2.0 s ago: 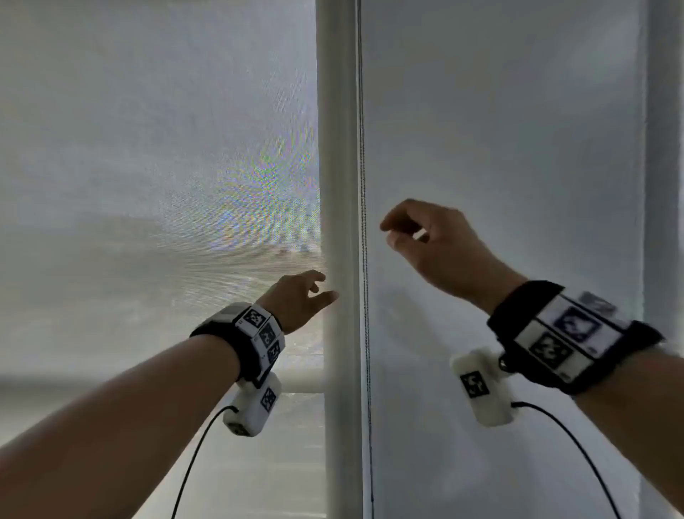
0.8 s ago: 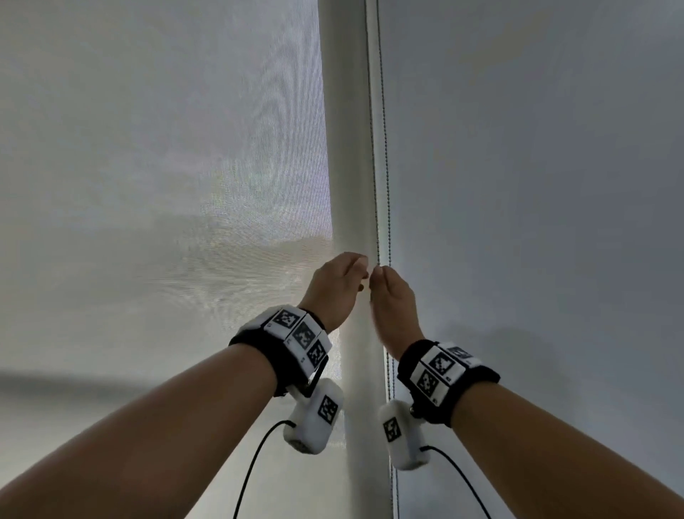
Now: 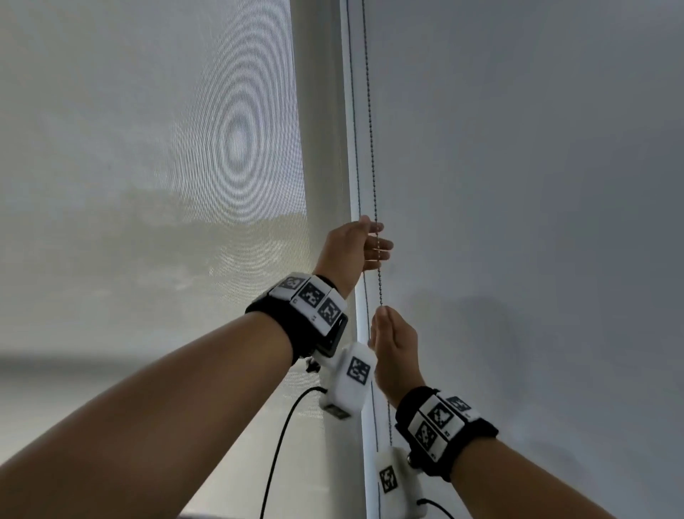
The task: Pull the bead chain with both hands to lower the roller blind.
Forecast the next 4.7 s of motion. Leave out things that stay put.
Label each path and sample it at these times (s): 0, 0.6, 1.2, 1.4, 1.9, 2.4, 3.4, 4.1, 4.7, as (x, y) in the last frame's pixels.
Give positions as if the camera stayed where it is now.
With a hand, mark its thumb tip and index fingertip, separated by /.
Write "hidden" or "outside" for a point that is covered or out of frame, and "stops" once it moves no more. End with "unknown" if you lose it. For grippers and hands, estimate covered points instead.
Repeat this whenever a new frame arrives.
metal bead chain: (379, 278) (378, 253) (372, 298) (368, 277) (370, 284) (370, 266) (368, 293) (377, 304) (370, 279)
gray roller blind: (171, 235) (187, 244) (192, 233) (188, 230) (173, 217) (181, 202) (186, 174) (187, 140) (189, 124)
left hand: (364, 219)/(385, 231) (375, 271)/(388, 261) (372, 366)/(382, 370) (374, 347)/(391, 357) (349, 256)/(380, 264) (368, 283)/(378, 280) (387, 384)/(390, 391) (367, 245)/(388, 253) (370, 303)/(374, 297)
right hand: (378, 309)/(381, 337) (391, 352)/(374, 350) (376, 236)/(354, 256) (368, 237)/(366, 273) (369, 287)/(363, 323) (364, 358)/(372, 386) (364, 233)/(364, 263) (371, 366)/(382, 380) (387, 285)/(368, 288)

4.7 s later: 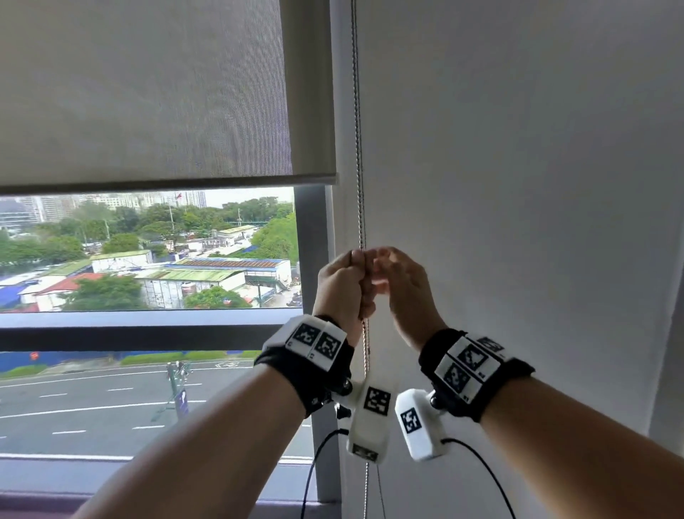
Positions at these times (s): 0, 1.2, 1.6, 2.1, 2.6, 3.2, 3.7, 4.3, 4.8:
metal bead chain: (363, 255) (369, 255) (368, 227) (359, 243) (360, 245) (372, 255) (364, 224) (357, 256) (362, 247)
gray roller blind: (166, 93) (151, 2) outside outside hidden hidden hidden hidden hidden
left hand: (363, 277)/(368, 271) (352, 201)/(386, 212) (365, 235)/(382, 231) (359, 284)/(368, 275) (370, 323)/(380, 342) (358, 220)/(384, 227) (359, 256)/(370, 242) (354, 317)/(366, 320) (353, 323)/(375, 332)
right hand: (380, 260)/(361, 263) (368, 279)/(375, 306) (368, 313)/(379, 339) (379, 216)/(356, 222) (358, 184)/(359, 203) (370, 285)/(377, 310) (363, 324)/(374, 345) (359, 195)/(340, 201) (361, 191)/(365, 213)

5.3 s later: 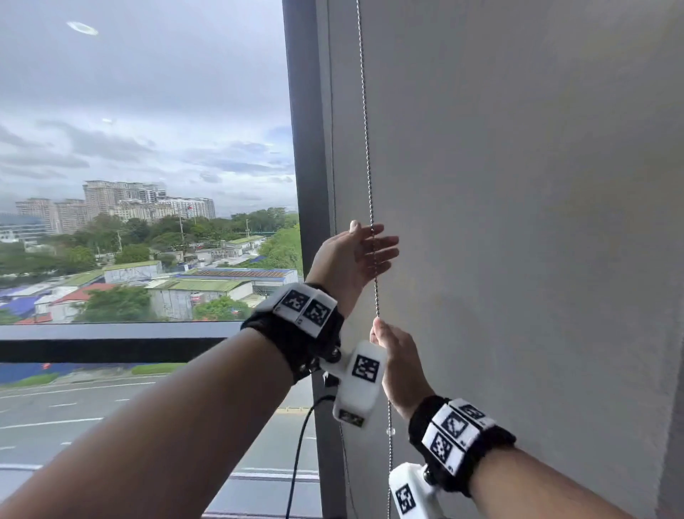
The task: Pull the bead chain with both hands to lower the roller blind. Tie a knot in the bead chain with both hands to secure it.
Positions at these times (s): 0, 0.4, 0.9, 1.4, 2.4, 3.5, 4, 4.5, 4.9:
metal bead chain: (375, 284) (371, 243) (366, 274) (367, 261) (371, 246) (348, 234) (347, 241) (366, 249) (360, 221)
left hand: (360, 223)/(385, 231) (367, 251)/(380, 245) (365, 313)/(372, 322) (371, 325)/(391, 338) (366, 246)/(378, 241) (352, 257)/(357, 255) (356, 270)/(360, 270) (358, 292)/(366, 301) (349, 200)/(373, 198)
right hand: (378, 316)/(375, 348) (378, 341)/(383, 360) (384, 242)/(364, 246) (364, 213)/(367, 234) (383, 319)/(370, 337) (362, 193)/(370, 185) (343, 224)/(332, 230) (360, 234)/(353, 247) (364, 235)/(369, 261)

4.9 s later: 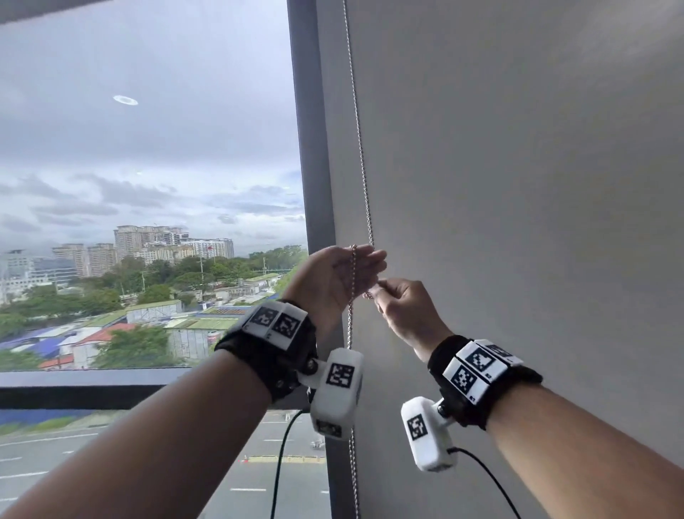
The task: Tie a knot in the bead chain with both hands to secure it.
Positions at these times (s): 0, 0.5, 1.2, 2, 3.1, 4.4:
metal bead chain: (363, 273) (377, 264) (369, 261) (361, 261) (379, 269) (410, 266)
left hand: (353, 254)/(374, 253) (384, 231)/(377, 231) (373, 237)/(372, 254) (375, 245)/(388, 261) (326, 275)/(297, 290) (300, 280)/(276, 286)
right hand: (368, 285)/(374, 309) (377, 290)/(365, 299) (368, 287)/(366, 301) (371, 252)/(352, 249) (386, 276)/(383, 298) (414, 290)/(411, 301)

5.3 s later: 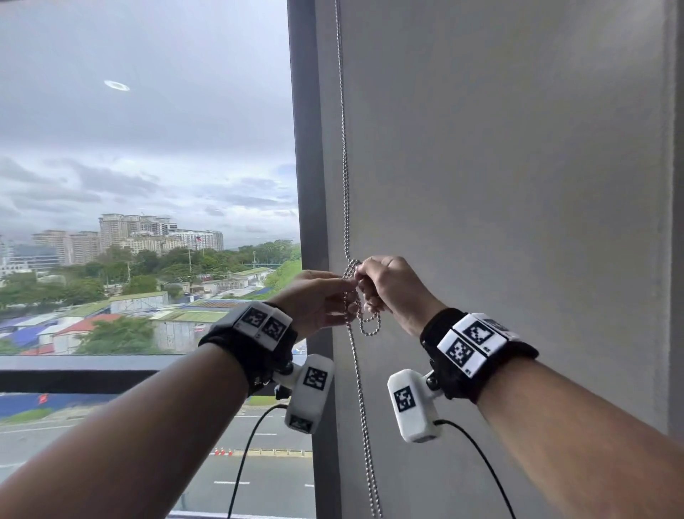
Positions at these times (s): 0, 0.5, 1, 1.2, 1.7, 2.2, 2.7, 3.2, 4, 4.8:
metal bead chain: (352, 273) (352, 273) (352, 265) (357, 267) (368, 278) (370, 277) (373, 268) (361, 253) (357, 247) (348, 241)
left hand: (359, 288)/(359, 290) (348, 287)/(345, 299) (356, 290)/(368, 293) (363, 286)/(374, 291) (371, 303)/(381, 311) (375, 355)/(382, 360) (347, 237)/(359, 243) (366, 201)/(373, 210) (362, 246)/(348, 223) (356, 252)/(352, 253)
right hand: (360, 271)/(359, 281) (367, 262)/(360, 249) (355, 256)/(353, 242) (362, 255)/(355, 241) (353, 240)/(362, 236) (356, 238)/(355, 251) (368, 240)/(365, 246) (362, 238)/(354, 256) (366, 220)/(365, 223) (346, 243)/(339, 243)

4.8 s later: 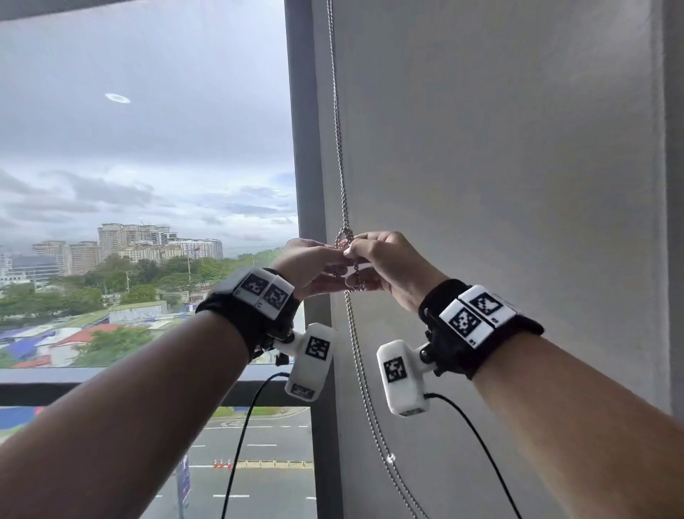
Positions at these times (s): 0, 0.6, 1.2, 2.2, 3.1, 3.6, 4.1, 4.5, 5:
metal bead chain: (347, 251) (350, 260) (372, 263) (386, 264) (382, 271) (377, 277) (381, 278) (376, 294) (358, 296)
left hand: (356, 262)/(351, 263) (324, 238)/(315, 231) (319, 246)/(308, 251) (312, 291)/(308, 277) (308, 311)/(300, 337) (369, 282)/(368, 287) (375, 274)/(374, 294) (378, 314)/(383, 325) (379, 379)/(387, 385)
right hand: (345, 253)/(339, 254) (365, 275)/(363, 262) (386, 273)/(384, 264) (392, 270)/(395, 269) (379, 273)/(384, 274) (367, 279)/(374, 280) (379, 292)/(390, 276) (384, 305)/(386, 289) (350, 256)/(352, 264)

